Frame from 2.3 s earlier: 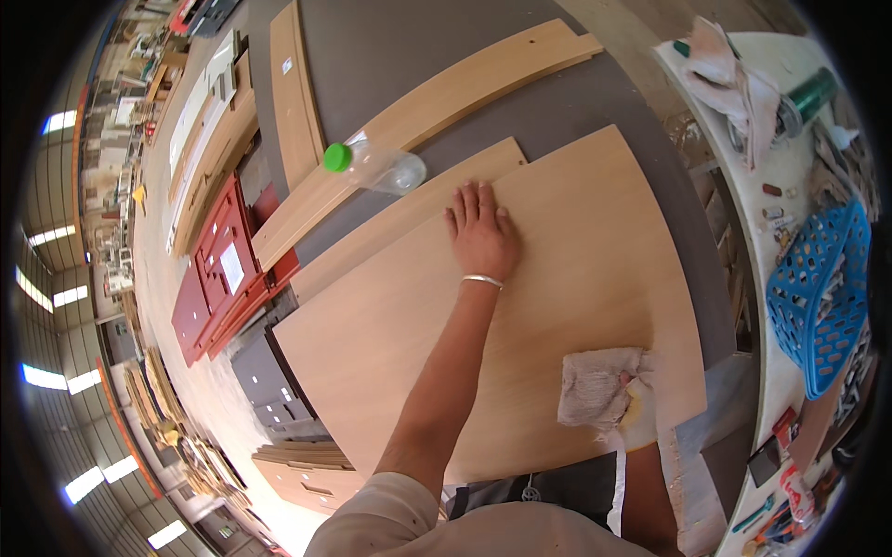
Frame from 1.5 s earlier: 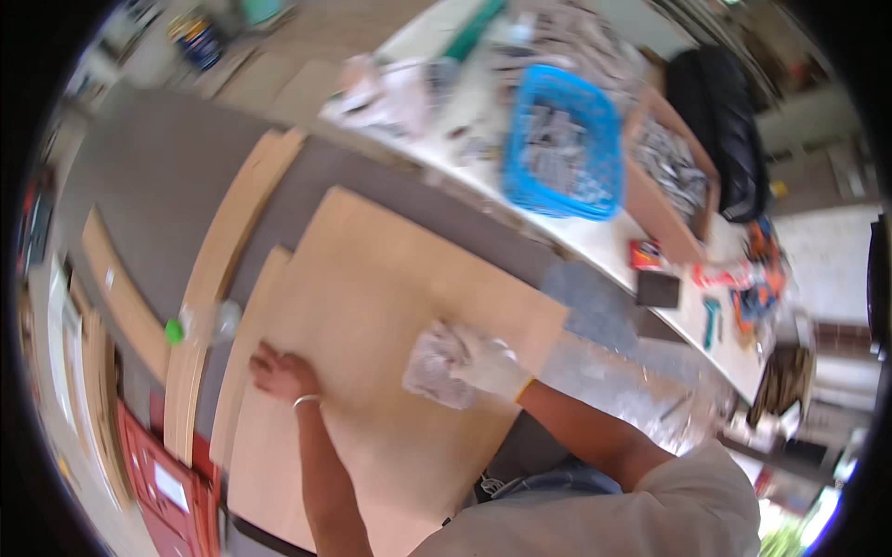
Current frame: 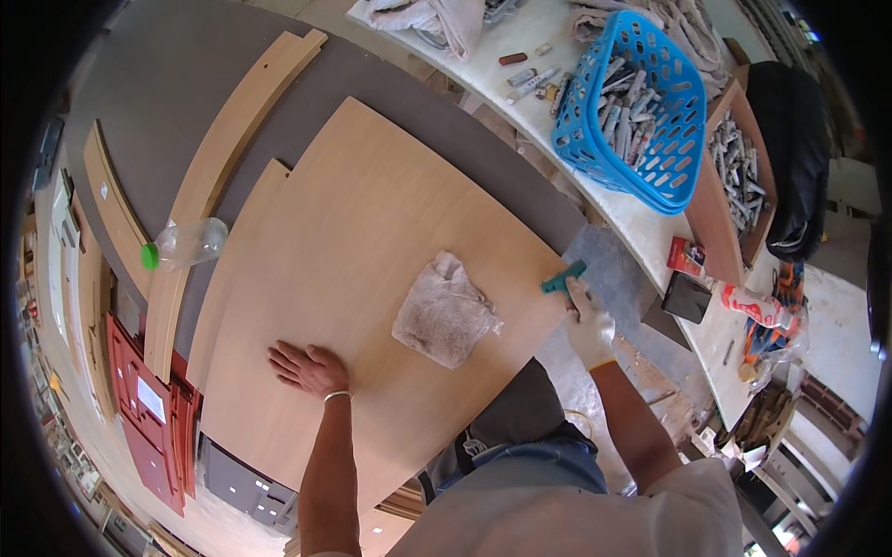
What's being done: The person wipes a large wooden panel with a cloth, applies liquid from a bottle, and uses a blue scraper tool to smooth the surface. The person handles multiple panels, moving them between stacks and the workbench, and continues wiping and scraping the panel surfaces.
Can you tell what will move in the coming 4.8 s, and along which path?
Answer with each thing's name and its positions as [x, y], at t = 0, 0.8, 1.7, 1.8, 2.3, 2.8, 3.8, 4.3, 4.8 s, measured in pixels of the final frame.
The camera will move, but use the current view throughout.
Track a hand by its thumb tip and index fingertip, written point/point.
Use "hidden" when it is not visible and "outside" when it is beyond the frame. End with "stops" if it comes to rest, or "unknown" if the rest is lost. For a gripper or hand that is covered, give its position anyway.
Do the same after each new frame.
blue-green hand scraper: [564, 280] [361, 122] [357, 111] [356, 111] [346, 125] [331, 134] [297, 171] [259, 231] [225, 312]
left hand: [307, 344]/[275, 342] [316, 346]/[282, 345] [319, 346]/[284, 343] [319, 346]/[284, 343] [316, 346]/[281, 345] [319, 348]/[283, 346] [319, 348]/[284, 345] [323, 348]/[287, 344] [335, 337]/[300, 333]
right hand: [574, 309]/[570, 281] [402, 130]/[382, 114] [399, 99]/[376, 103] [402, 98]/[371, 102] [388, 119]/[365, 114] [376, 120]/[351, 124] [341, 153]/[321, 158] [302, 205]/[288, 213] [262, 278]/[251, 284]

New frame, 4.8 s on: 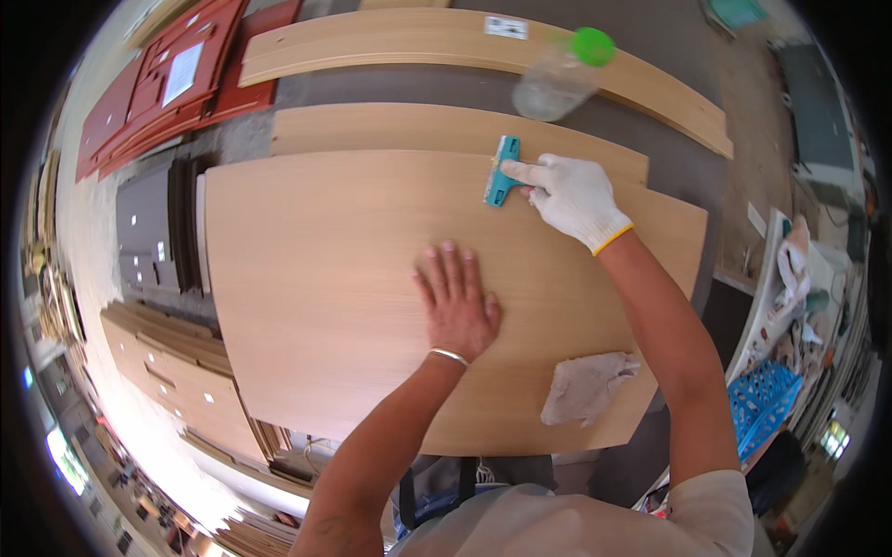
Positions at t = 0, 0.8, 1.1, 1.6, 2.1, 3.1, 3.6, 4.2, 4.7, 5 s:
blue-green hand scraper: [505, 171] [285, 168] [245, 173] [235, 167] [232, 225] [256, 387] [279, 448] [267, 447] [398, 310] [493, 283]
large light wooden panel: [432, 299] [432, 299] [432, 299] [432, 299] [432, 299] [432, 299] [432, 299] [432, 299] [444, 261] [447, 287]
left hand: [488, 295]/[464, 252] [525, 304]/[512, 259] [529, 302]/[522, 259] [530, 296]/[515, 250] [530, 290]/[517, 245] [528, 272]/[530, 237] [502, 286]/[500, 252] [367, 361]/[353, 340] [266, 400]/[267, 397] [246, 377]/[239, 376]
right hand: [530, 188]/[508, 173] [303, 170]/[290, 164] [259, 170]/[250, 167] [244, 157]/[235, 163] [240, 213]/[231, 222] [256, 375]/[258, 383] [286, 443]/[282, 445] [282, 441]/[261, 440] [427, 341]/[398, 307] [499, 321]/[499, 283]

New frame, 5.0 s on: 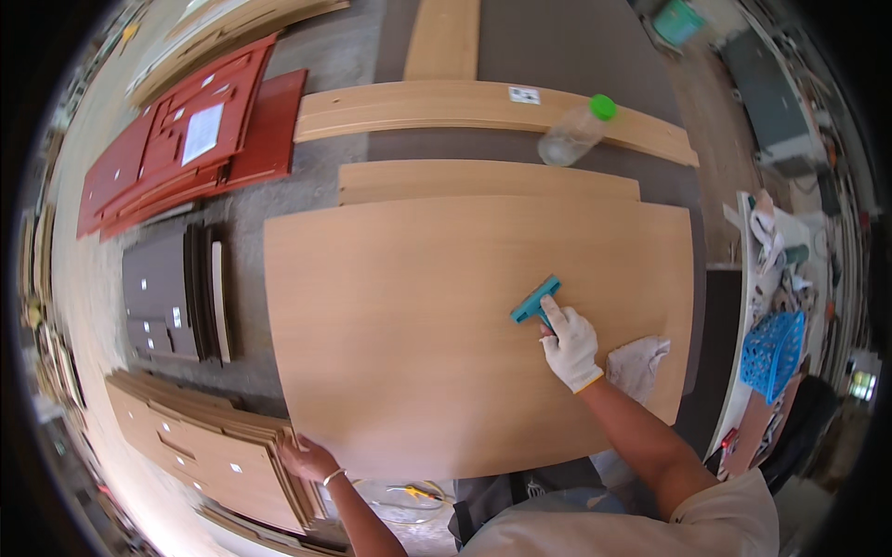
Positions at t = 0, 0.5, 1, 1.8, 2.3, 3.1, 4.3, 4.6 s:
blue-green hand scraper: [537, 301] [622, 261] [649, 256] [669, 416] [672, 429] [660, 458] [614, 456] [551, 470]
large light wooden panel: [474, 334] [510, 317] [510, 317] [510, 317] [510, 317] [510, 317] [480, 323] [479, 332]
left hand: [295, 435]/[288, 435] [529, 236]/[533, 207] [534, 232]/[533, 198] [468, 468]/[496, 443] [467, 481]/[478, 455] [444, 479]/[435, 448] [429, 452]/[425, 433] [420, 453]/[440, 433]
right hand: [545, 333]/[544, 298] [598, 304]/[614, 270] [607, 296]/[626, 265] [624, 431]/[648, 418] [639, 446]/[659, 427] [640, 466]/[650, 444] [625, 449]/[610, 442] [574, 451]/[554, 448]

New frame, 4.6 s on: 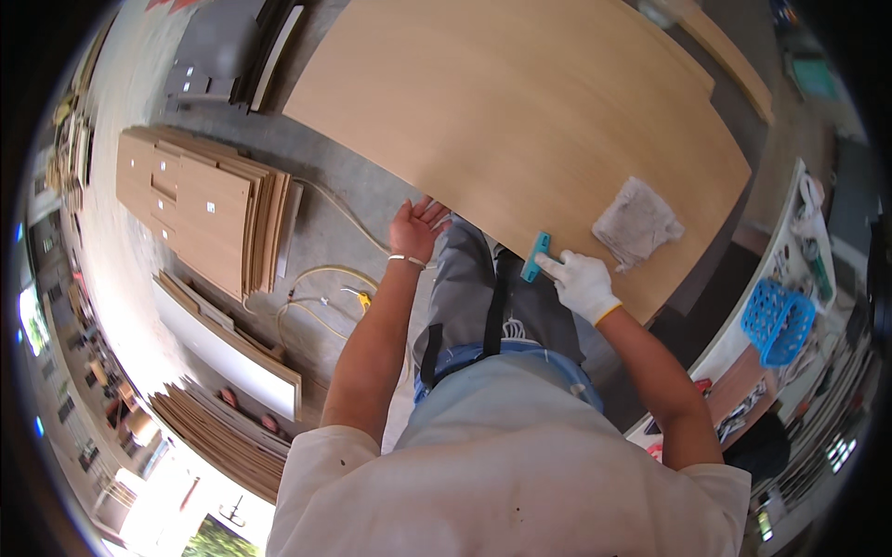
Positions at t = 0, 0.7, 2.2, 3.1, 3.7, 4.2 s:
stained pale wiping cloth: [636, 223] [636, 223] [636, 223] [636, 223] [636, 223] [648, 210]
blue-green hand scraper: [538, 258] [396, 170] [332, 204] [604, 461] [628, 471] [628, 471]
large light wooden panel: [523, 125] [534, 91] [533, 93] [551, 103] [557, 113] [568, 126]
left hand: [406, 198]/[436, 192] [502, 228]/[512, 220] [484, 232]/[491, 223] [407, 193]/[394, 154] [435, 182]/[434, 172] [593, 15]/outside
right hand: [559, 278]/[542, 262] [435, 179]/[417, 170] [360, 216]/[350, 201] [580, 454]/[593, 457] [599, 340]/[624, 329] [623, 218]/[625, 210]

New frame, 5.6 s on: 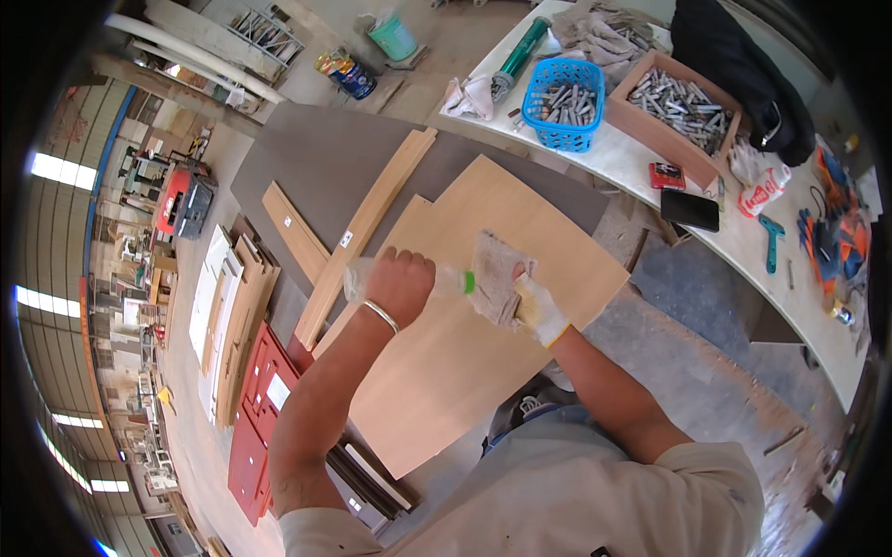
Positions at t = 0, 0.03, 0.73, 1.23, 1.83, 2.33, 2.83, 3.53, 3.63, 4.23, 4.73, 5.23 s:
stained pale wiping cloth: [498, 280] [498, 280] [512, 321] [568, 329] [506, 154] [482, 154] [447, 183] [571, 305] [560, 310] [623, 273] [424, 212] [417, 219]
clear plastic bottle with green cap: [406, 281] [407, 286] [390, 295] [401, 296] stops
left hand: [411, 282]/[417, 277] [410, 286]/[416, 281] [401, 303]/[389, 295] [434, 333]/[409, 328] [445, 340]/[419, 336] [446, 342]/[419, 338] [436, 341]/[410, 336] unknown
right hand: [515, 273]/[501, 266] [514, 273]/[500, 266] [547, 316]/[535, 306] [545, 346]/[561, 321] [494, 176]/[501, 158] [470, 169]/[476, 158] [445, 188]/[444, 178] [570, 314]/[575, 292] [573, 314]/[576, 296] [608, 280]/[618, 252] [428, 235]/[423, 218] [442, 239]/[417, 227]

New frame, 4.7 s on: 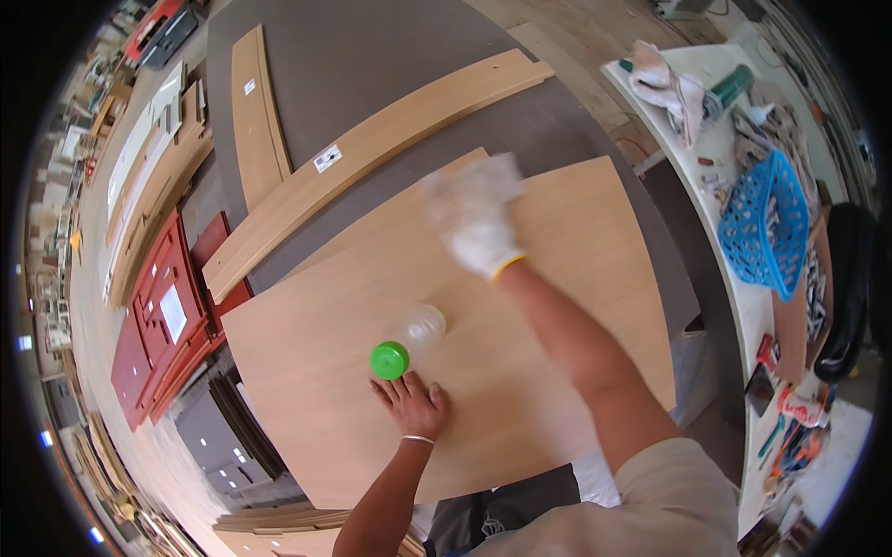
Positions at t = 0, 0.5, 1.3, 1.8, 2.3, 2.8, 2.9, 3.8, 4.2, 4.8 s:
stained pale wiping cloth: [471, 191] [461, 192] [235, 329] [254, 376] [237, 293] [305, 257] [262, 274] [244, 360] [225, 336] [326, 475]
large light wooden panel: [460, 341] [460, 341] [460, 341] [460, 341] [460, 341] [460, 341] [460, 341] [391, 387] [392, 380] [389, 360]
left hand: [430, 390]/[396, 365] [447, 385]/[414, 361] [465, 373]/[437, 344] [476, 381]/[461, 354] [479, 379]/[463, 350] [470, 378]/[452, 348] [468, 378]/[452, 345] [383, 491]/[371, 494] [381, 484]/[376, 482] [393, 466]/[388, 466]
right hand: [454, 222]/[456, 192] [470, 236]/[441, 200] [243, 355]/[230, 343] [250, 372]/[243, 361] [242, 326]/[231, 305] [303, 285]/[291, 259] [267, 297]/[253, 276] [271, 376]/[247, 373] [248, 355]/[230, 350] [351, 491]/[336, 488]

